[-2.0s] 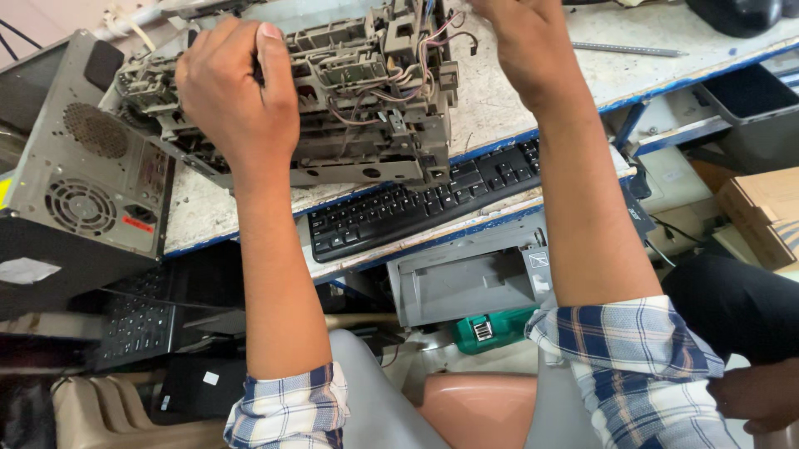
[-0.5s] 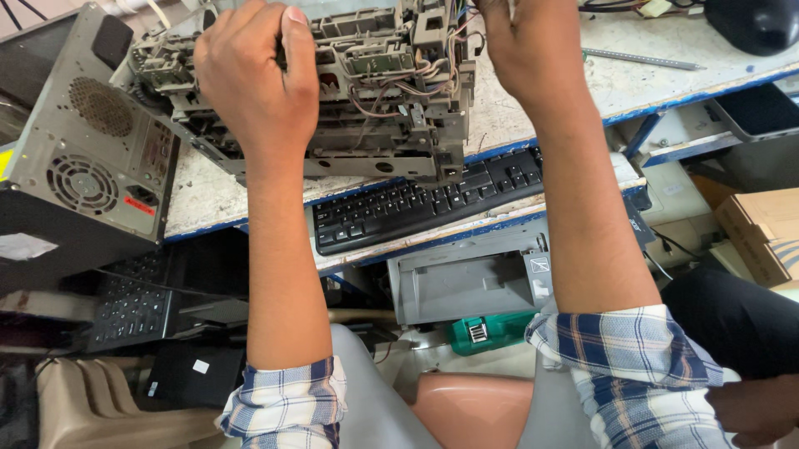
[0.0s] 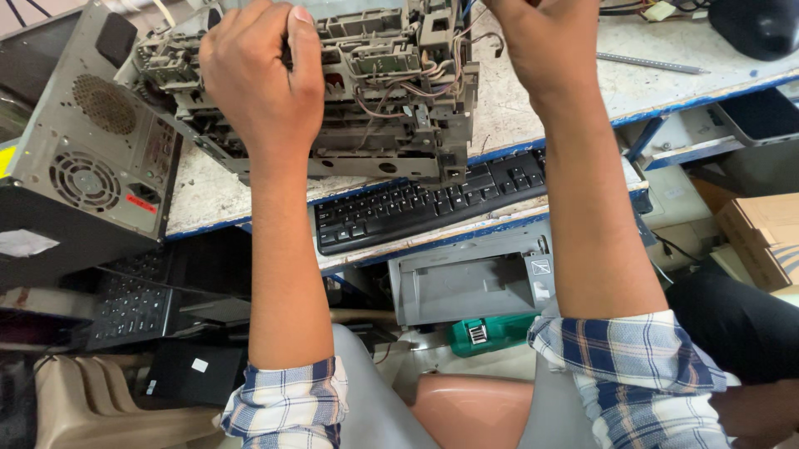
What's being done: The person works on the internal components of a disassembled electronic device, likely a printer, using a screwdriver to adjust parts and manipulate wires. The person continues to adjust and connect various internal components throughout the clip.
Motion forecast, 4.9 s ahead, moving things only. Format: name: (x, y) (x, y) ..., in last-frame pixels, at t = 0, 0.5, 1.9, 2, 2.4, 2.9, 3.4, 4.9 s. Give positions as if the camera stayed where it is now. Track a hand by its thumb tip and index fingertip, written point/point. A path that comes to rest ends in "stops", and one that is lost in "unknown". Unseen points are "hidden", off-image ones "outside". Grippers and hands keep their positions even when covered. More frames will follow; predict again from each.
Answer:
bunch of thin coloured printer wires: hidden (472, 32) (479, 74) (482, 68) (487, 71) (474, 88) (481, 94) (477, 98)
left hand: (299, 12)/(304, 23) (295, 14)/(297, 29) (297, 20)/(299, 39) (299, 21)/(300, 38) (375, 132)/(345, 107) (383, 119)/(365, 110) (382, 111)/(364, 105) (359, 101)/(334, 73)

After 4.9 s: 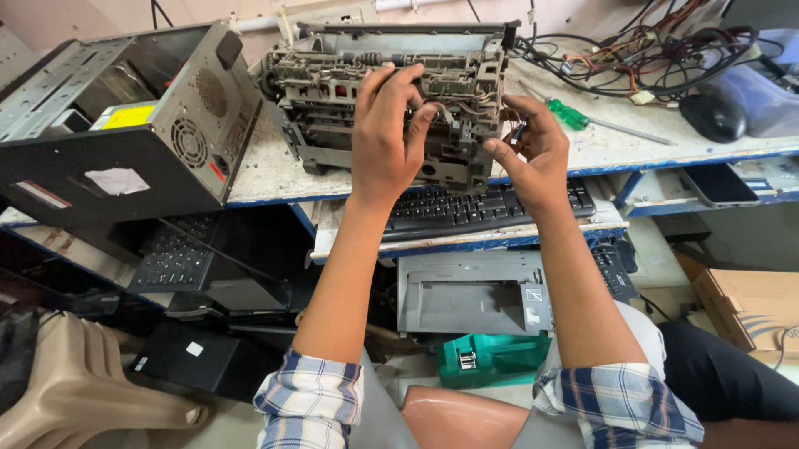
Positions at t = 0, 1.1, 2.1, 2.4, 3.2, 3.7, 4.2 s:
bunch of thin coloured printer wires: (509, 125) (467, 116) (492, 101) (503, 103) (504, 98) (496, 107) (496, 107)
left hand: (435, 104)/(420, 84) (464, 132)/(459, 126) (467, 12)/(451, 13) (472, 24)/(460, 33) (470, 23)/(456, 47) (467, 23)/(451, 52) (463, 28)/(449, 56)
right hand: (485, 144)/(508, 100) (477, 141)/(502, 97) (493, 134)/(507, 107) (489, 139)/(502, 117) (475, 146)/(498, 104) (618, 94)/(613, 88) (639, 144)/(642, 137)

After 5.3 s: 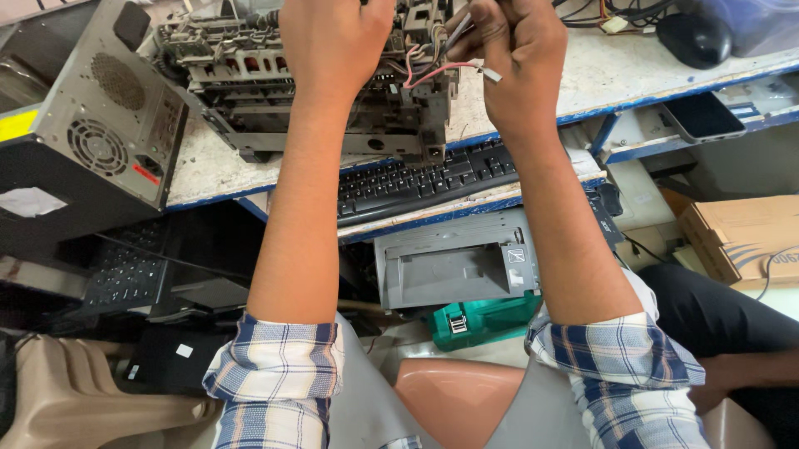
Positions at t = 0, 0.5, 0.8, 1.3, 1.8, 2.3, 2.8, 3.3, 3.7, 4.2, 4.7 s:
disassembled grey printer chassis: (312, 72) (309, 71) (308, 70) (305, 68) (314, 71) (292, 64) (287, 80) (296, 84) (300, 83) (301, 96) hidden
thin metal tweezers: (459, 30) (456, 34) (452, 34) (441, 14) outside (565, 44) (584, 81) stops
right hand: outside/(469, 5) outside/(471, 17) (482, 3)/(465, 21) outside/(448, 0) outside (602, 63)/(602, 54) (501, 49)/(500, 47) (439, 77)/(443, 60) (454, 60)/(451, 54) (466, 61)/(465, 49) (468, 45)/(459, 47)

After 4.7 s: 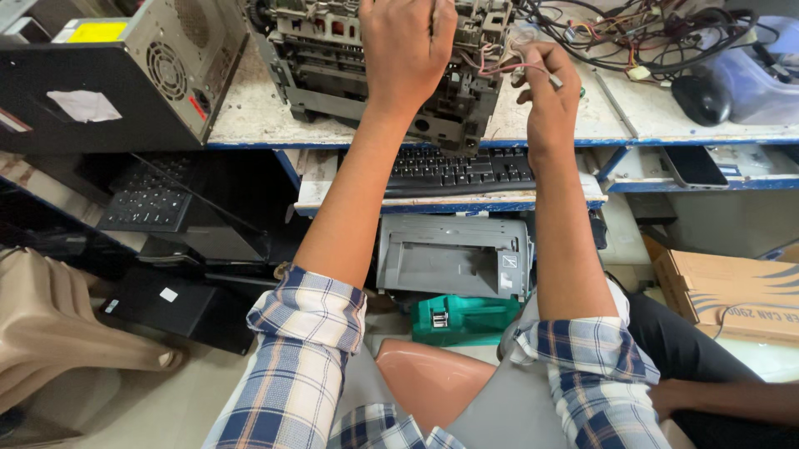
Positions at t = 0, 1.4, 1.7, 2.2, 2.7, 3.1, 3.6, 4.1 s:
bunch of thin coloured printer wires: (506, 65) (498, 65) (501, 65) (497, 63) (504, 55) (508, 40) (514, 32) (531, 48)
right hand: (531, 52)/(521, 53) (486, 92)/(494, 78) (495, 88)/(500, 76) (483, 97)/(479, 89) (504, 80)/(511, 69) (512, 58)/(513, 49) (506, 42)/(516, 43) (522, 55)/(521, 51)

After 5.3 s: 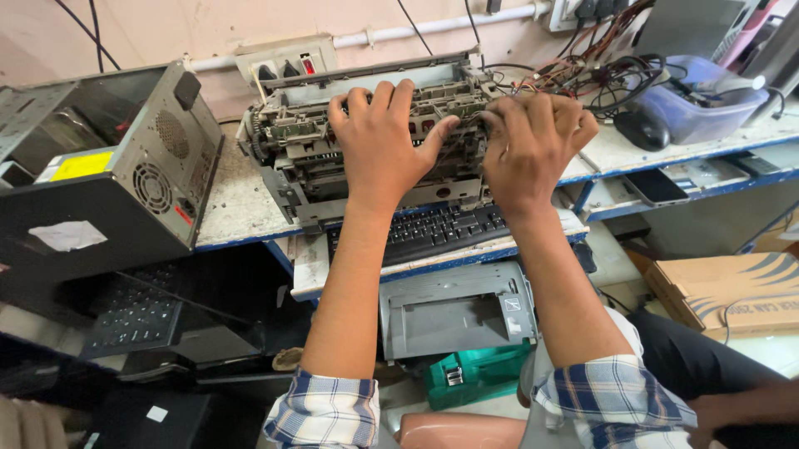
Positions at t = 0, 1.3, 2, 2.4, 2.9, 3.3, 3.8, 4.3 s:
bunch of thin coloured printer wires: (497, 110) (505, 104) (498, 118) (478, 140) (478, 128) (476, 129) (481, 132) (478, 156)
left hand: (455, 119)/(406, 83) (448, 152)/(409, 81) (436, 147)/(434, 103) (449, 141)/(443, 135) (452, 141)/(443, 135) (452, 141)/(453, 131) (459, 151)/(450, 146) (458, 145)/(445, 139)
right hand: (497, 116)/(496, 110) (492, 106)/(499, 107) (497, 129)/(494, 124) (485, 156)/(493, 147) (494, 131)/(495, 124) (486, 128)/(491, 123) (491, 137)/(495, 131) (487, 196)/(484, 190)

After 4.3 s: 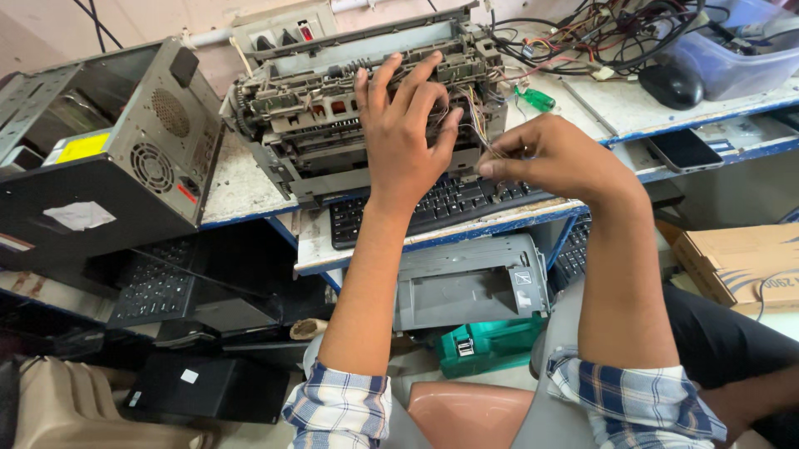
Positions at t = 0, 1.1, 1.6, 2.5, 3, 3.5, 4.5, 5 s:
bunch of thin coloured printer wires: (477, 122) (486, 106) (483, 123) (487, 110) (481, 110) (474, 150) (483, 144) (478, 139)
left hand: (455, 110)/(441, 104) (448, 112)/(438, 110) (457, 127)/(438, 125) (479, 133)/(444, 95) (486, 157)/(473, 140) (458, 207)/(449, 200) (482, 190)/(471, 182) (475, 179)/(490, 187)
right hand: (486, 165)/(484, 160) (503, 151)/(506, 147) (525, 225)/(503, 205) (506, 120)/(543, 117) (498, 128)/(530, 109) (474, 214)/(489, 215) (485, 211)/(495, 201) (488, 208)/(488, 203)

